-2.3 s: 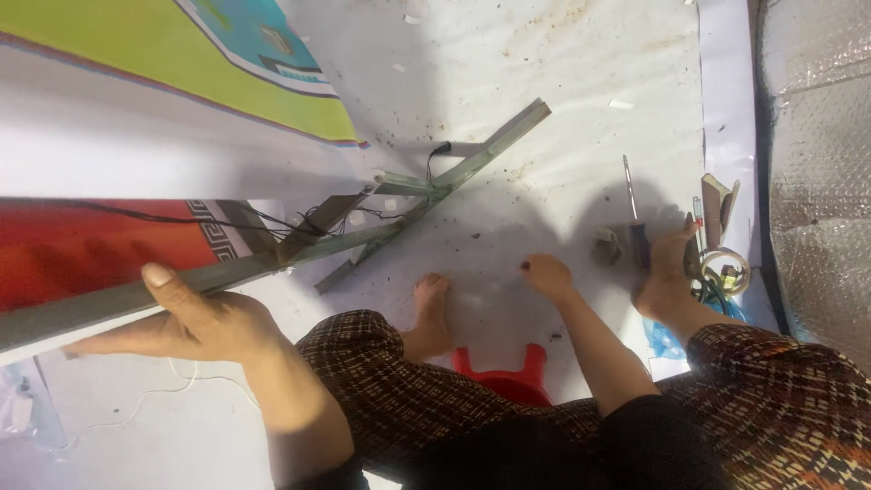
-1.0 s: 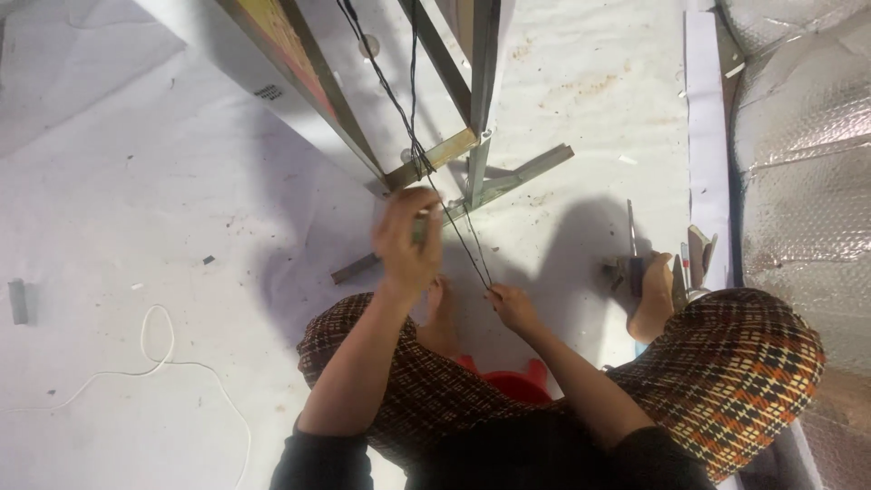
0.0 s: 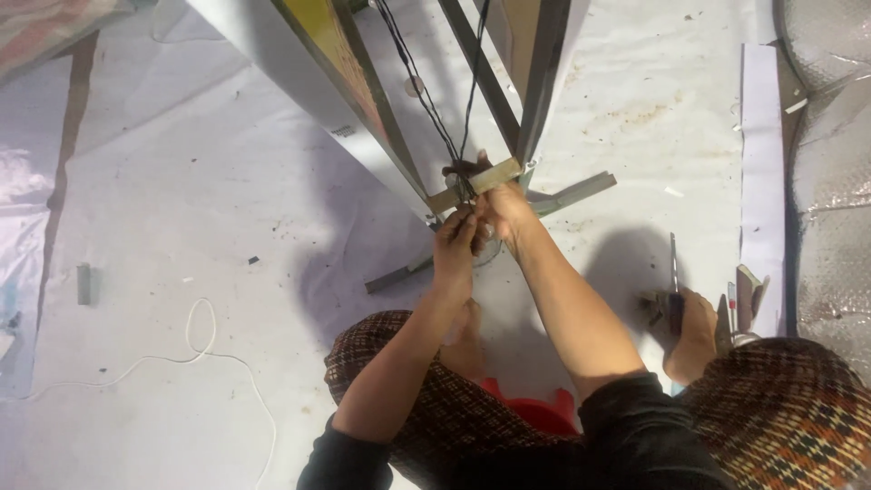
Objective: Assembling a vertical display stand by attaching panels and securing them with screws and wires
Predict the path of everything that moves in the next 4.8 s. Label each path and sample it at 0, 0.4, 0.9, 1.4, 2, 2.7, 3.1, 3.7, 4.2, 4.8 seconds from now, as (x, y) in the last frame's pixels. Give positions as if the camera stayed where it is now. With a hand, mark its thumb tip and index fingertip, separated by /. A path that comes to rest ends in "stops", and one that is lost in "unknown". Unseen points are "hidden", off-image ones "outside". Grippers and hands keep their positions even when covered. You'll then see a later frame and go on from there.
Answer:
black power cord with plug: (465, 197) (463, 198) (473, 207) (473, 208) (471, 194) (500, 211) (518, 236) (521, 224) (514, 254) (588, 233)
left hand: (472, 215)/(482, 213) (477, 215)/(486, 212) (471, 214)/(481, 213) (480, 201)/(484, 200) (516, 240)/(498, 235) (540, 277)/(542, 292) (546, 273)/(564, 271) (518, 275)/(524, 270) (501, 234)/(510, 228) (481, 212)/(493, 209)
right hand: (476, 160)/(466, 177) (461, 165)/(468, 180) (493, 218)/(497, 219) (483, 239)/(480, 243) (481, 193)/(477, 197) (500, 218)/(496, 224) (536, 256)/(519, 262) (527, 240)/(525, 239) (540, 295)/(526, 290) (779, 234)/(777, 234)

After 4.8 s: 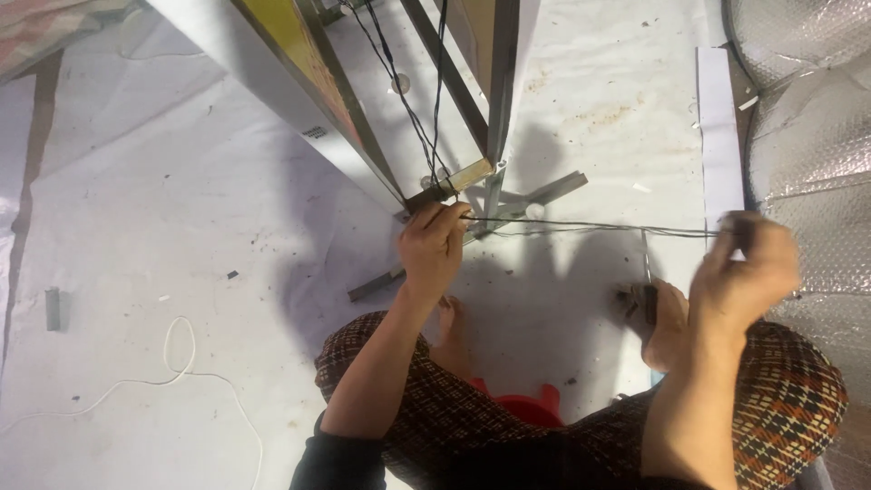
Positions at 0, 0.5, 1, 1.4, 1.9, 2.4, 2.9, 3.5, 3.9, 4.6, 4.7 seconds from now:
black power cord with plug: (558, 225) (563, 232) (514, 188) (465, 197) (477, 243) (434, 137) (437, 162) (441, 177) (460, 193) (475, 242) (473, 241)
left hand: (457, 211)/(468, 208) (459, 213)/(470, 207) (478, 232)/(490, 241) (480, 233)/(482, 247) (473, 225)/(499, 197) (431, 216)/(409, 187) (462, 214)/(449, 200) (455, 183)/(414, 166) (480, 227)/(479, 235) (486, 237)/(483, 252) (476, 230)/(470, 245)
right hand: (735, 218)/(734, 219) (724, 224)/(707, 236) (663, 117)/(617, 128) (523, 175)/(511, 171) (471, 222)/(466, 223) (432, 133)/(431, 138) (430, 146)/(434, 143) (443, 152)/(431, 105) (429, 174)/(439, 157) (512, 243)/(506, 246) (520, 244)/(513, 248)

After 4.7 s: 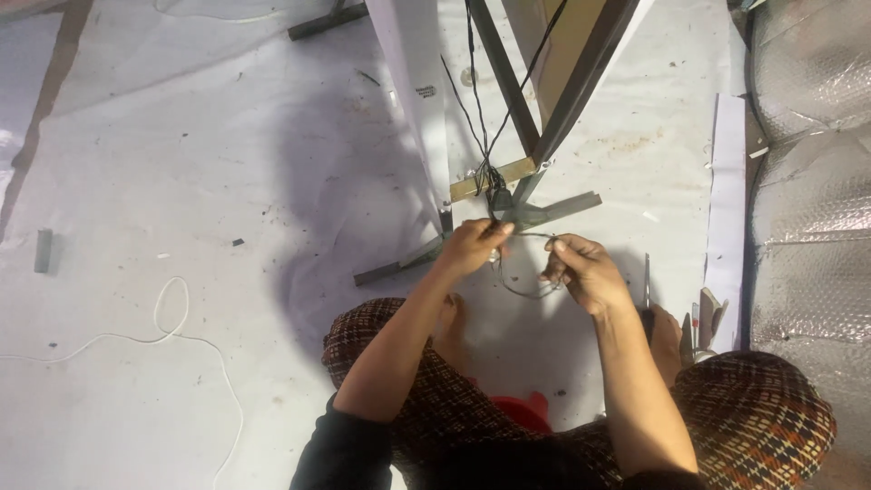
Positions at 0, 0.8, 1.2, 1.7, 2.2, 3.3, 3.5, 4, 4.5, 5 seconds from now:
black power cord with plug: (506, 235) (521, 252) (525, 253) (525, 239) (518, 213) (513, 218) (515, 220) (510, 213) (503, 199) (498, 197)
left hand: (512, 225)/(500, 240) (499, 221)/(510, 216) (505, 200)/(495, 199) (523, 258)/(512, 265) (504, 342)/(493, 331) (502, 212)/(492, 196) (500, 203)/(500, 200) (500, 210)/(502, 213) (504, 245)/(506, 247) (498, 243)/(501, 243)
right hand: (554, 244)/(544, 248) (549, 340)/(549, 341) (550, 355)/(553, 357) (551, 323)/(551, 323) (599, 269)/(599, 257) (589, 238)/(560, 230) (584, 260)/(559, 254) (540, 280)/(535, 287) (516, 180)/(504, 161) (485, 135)/(480, 120)

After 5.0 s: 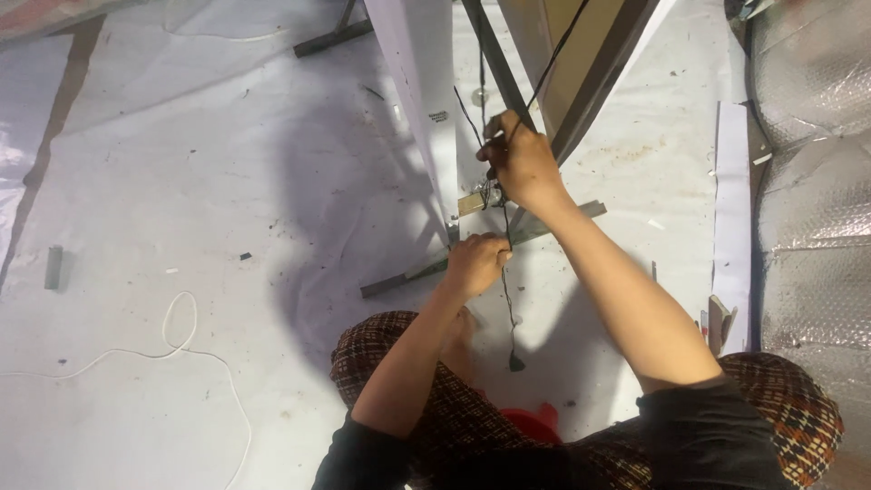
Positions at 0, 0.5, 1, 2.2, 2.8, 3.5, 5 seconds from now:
left hand: (504, 256)/(507, 256) (506, 255)/(510, 254) (507, 255)/(510, 252) (491, 235)/(495, 240) (475, 183)/(487, 170) (474, 198)/(490, 193) (505, 218)/(509, 223)
right hand: (490, 152)/(485, 138) (504, 161)/(472, 138) (465, 177)/(465, 162) (470, 154)/(481, 153) (493, 170)/(498, 173) (490, 168)/(497, 163) (571, 266)/(578, 268)

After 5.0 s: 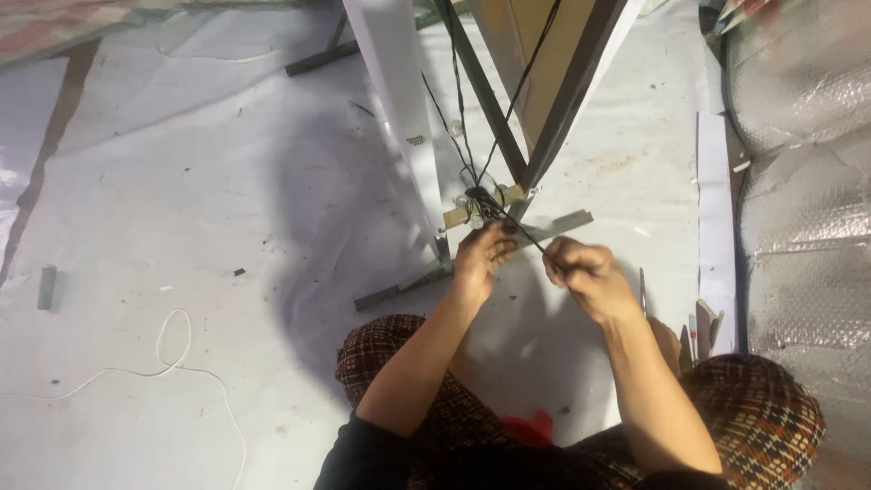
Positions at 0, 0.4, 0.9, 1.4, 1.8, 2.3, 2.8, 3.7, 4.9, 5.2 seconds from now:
black power cord with plug: (497, 212) (500, 230) (483, 209) (487, 193) stops
blue and orange screwdriver: (642, 297) (642, 297) (642, 297) (642, 297) (685, 295) (692, 282) (753, 255) (601, 260) (620, 265) (626, 261)
left hand: (495, 225)/(499, 230) (497, 222)/(502, 223) (496, 233)/(503, 238) (475, 241)/(472, 234) (475, 284)/(459, 261) (497, 316)/(489, 298) (570, 204)/(559, 165) (525, 205)/(530, 202) (540, 209)/(545, 205) (525, 216)/(522, 204)
right hand: (559, 270)/(566, 272) (549, 283)/(539, 290) (518, 243)/(517, 240) (717, 319)/(719, 308) (642, 346)/(659, 337) (642, 314)/(637, 318) (626, 292)/(635, 268) (579, 315)/(583, 294) (586, 322)/(602, 287) (594, 316)/(612, 288)

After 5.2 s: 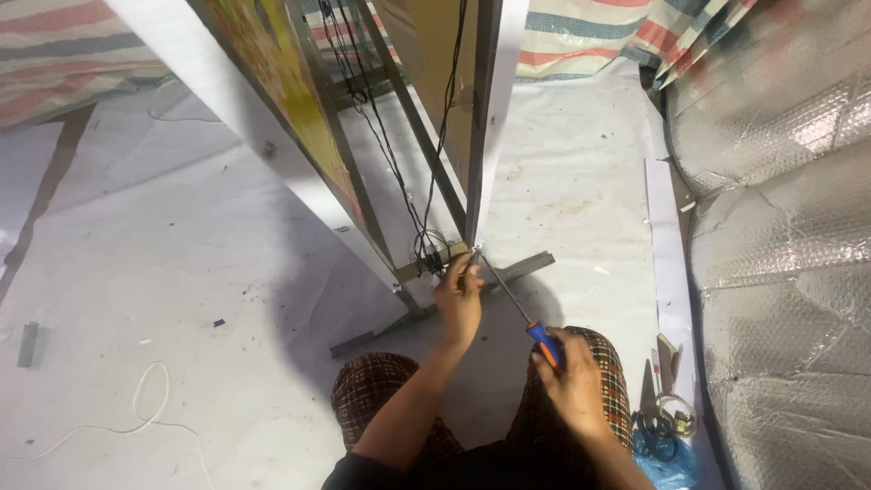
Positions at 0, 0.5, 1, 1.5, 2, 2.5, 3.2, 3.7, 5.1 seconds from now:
blue and orange screwdriver: (525, 317) (531, 315) (528, 315) (528, 319) (526, 324) (526, 325) (520, 327) (515, 329) (498, 354)
left hand: (471, 268)/(470, 256) (474, 256)/(475, 255) (472, 256)/(475, 260) (473, 255)/(475, 257) (475, 256)/(475, 259) (474, 256)/(476, 261) (477, 257)/(493, 254) (481, 255)/(488, 249) (488, 299)/(494, 286)
right hand: (538, 359)/(552, 332) (547, 358)/(563, 333) (545, 360)/(560, 334) (541, 357)/(544, 341) (542, 360)/(534, 337) (532, 365)/(543, 329) (540, 347)/(530, 347) (523, 369)/(526, 331) (493, 399)/(506, 353)

